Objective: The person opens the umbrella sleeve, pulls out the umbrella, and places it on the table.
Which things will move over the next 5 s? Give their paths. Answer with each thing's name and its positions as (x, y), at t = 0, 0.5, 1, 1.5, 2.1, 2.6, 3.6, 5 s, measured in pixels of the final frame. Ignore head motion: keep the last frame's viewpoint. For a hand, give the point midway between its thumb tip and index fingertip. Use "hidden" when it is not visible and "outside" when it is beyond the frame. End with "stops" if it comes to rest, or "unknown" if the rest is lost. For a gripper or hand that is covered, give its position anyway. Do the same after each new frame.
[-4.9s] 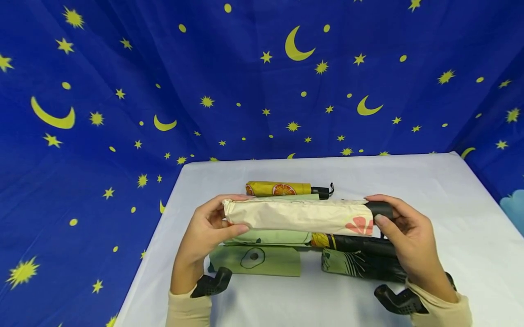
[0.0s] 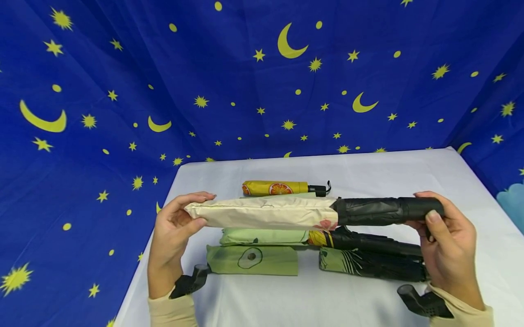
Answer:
cream fruit-print umbrella sleeve: (263, 213) (258, 213) (255, 211) (251, 211) (251, 204) (267, 216) stops
black folded umbrella with yellow tip: (377, 211) (377, 211) (380, 211) (380, 211) (393, 212) (390, 217) (342, 220) (342, 220)
light green avocado-print umbrella sleeve: (287, 195) (287, 195) (287, 195) (287, 195) (287, 195) (287, 195) (287, 195) (269, 188)
black folded umbrella with pink tip: (321, 194) (321, 194) (321, 194) (321, 194) (321, 194) (321, 194) (321, 194) (312, 188)
left hand: (203, 209) (199, 209) (196, 206) (193, 204) (199, 196) (226, 208) (222, 193) (229, 184)
right hand: (421, 202) (425, 202) (428, 203) (432, 204) (451, 211) (435, 217) (395, 217) (325, 189)

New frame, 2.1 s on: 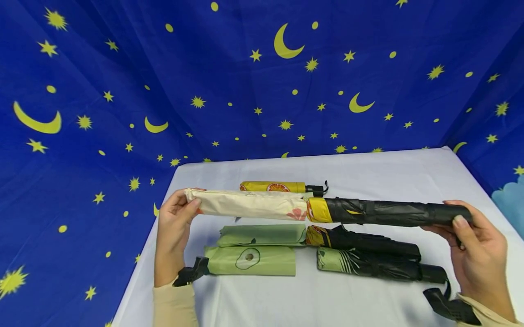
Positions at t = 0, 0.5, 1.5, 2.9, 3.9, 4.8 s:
cream fruit-print umbrella sleeve: (248, 204) (265, 216) stops
black folded umbrella with yellow tip: (387, 213) (386, 217) (340, 220) stops
light green avocado-print umbrella sleeve: (305, 195) (305, 195) (305, 195) (270, 188) (281, 193) (278, 196)
black folded umbrella with pink tip: (318, 194) (318, 194) (318, 194) (309, 188) (335, 189) (340, 192)
left hand: (196, 197) (223, 208) (220, 194) (227, 184) (230, 186) (228, 191)
right hand: (446, 210) (431, 216) (392, 216) (323, 189) (348, 187) (353, 188)

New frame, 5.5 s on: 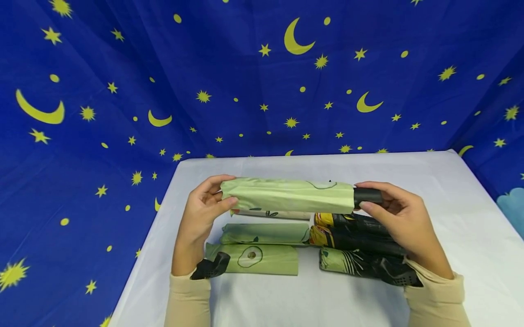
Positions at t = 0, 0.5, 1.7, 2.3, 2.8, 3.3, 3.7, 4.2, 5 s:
light green avocado-print umbrella sleeve: (287, 196) (289, 196) (280, 192) (278, 192) (275, 191) (273, 191) (273, 191) (270, 189) (265, 191)
left hand: (233, 190) (235, 190) (228, 186) (225, 186) (222, 185) (221, 186) (220, 185) (217, 185) (213, 184)
right hand: (359, 195) (367, 191) (379, 186) (385, 185) (389, 185) (393, 185) (397, 184) (401, 184) (407, 184)

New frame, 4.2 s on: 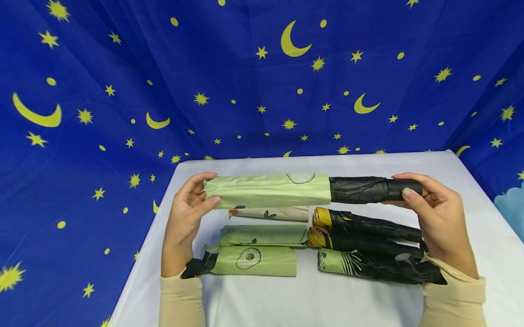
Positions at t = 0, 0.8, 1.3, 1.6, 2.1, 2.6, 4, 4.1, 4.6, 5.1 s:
light green avocado-print umbrella sleeve: (268, 191) (263, 193) (258, 193) (257, 193) (255, 191) (251, 187) (274, 202) stops
black folded umbrella with pink tip: (368, 190) (369, 192) (369, 192) (371, 191) (375, 190) (379, 187) (364, 208) (359, 207) stops
left hand: (215, 187) (210, 186) (206, 186) (205, 185) (204, 184) (205, 182) (240, 192) (240, 192) (244, 178) (243, 179)
right hand: (398, 185) (404, 185) (409, 184) (414, 183) (423, 182) (428, 182) (405, 207) (404, 209) (336, 187) (317, 181)

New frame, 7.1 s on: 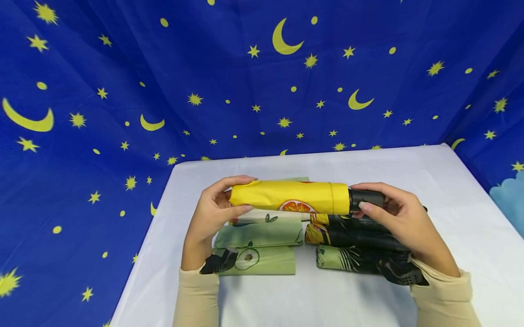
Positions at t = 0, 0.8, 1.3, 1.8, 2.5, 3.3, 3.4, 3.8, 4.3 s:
yellow orange-print umbrella sleeve: (290, 197) (291, 198) (292, 196) (291, 196) (286, 194) (280, 192) (279, 192) (275, 191) (272, 190)
black folded umbrella with green striped tip: (365, 200) (371, 198) (374, 197) (374, 195) (376, 194) stops
left hand: (248, 195) (247, 199) (246, 195) (239, 192) (234, 191) (229, 190) (228, 190) (224, 189) (221, 189)
right hand: (357, 196) (367, 194) (374, 191) (380, 190) (388, 186) (395, 186) (397, 185) (399, 185) (404, 184)

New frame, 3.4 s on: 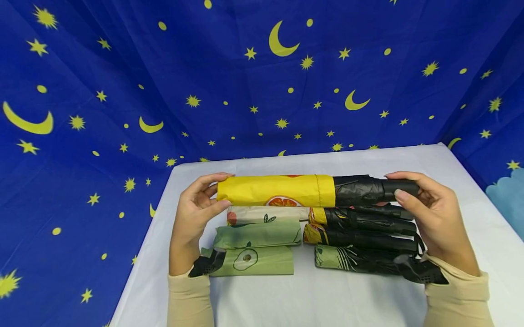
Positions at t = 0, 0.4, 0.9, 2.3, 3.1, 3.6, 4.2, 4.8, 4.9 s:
yellow orange-print umbrella sleeve: (276, 192) (272, 190) (269, 189) (260, 189) (256, 188) (251, 186) (247, 186) stops
black folded umbrella with green striped tip: (370, 191) (369, 190) (370, 189) (371, 187) (372, 186) (375, 184) (378, 183) (381, 183) (383, 182)
left hand: (225, 190) (222, 189) (219, 189) (210, 187) (206, 186) (203, 186) (198, 185) (195, 185) (194, 184)
right hand: (392, 184) (394, 184) (399, 183) (412, 180) (419, 179) (424, 178) (433, 176) (439, 176) (441, 175)

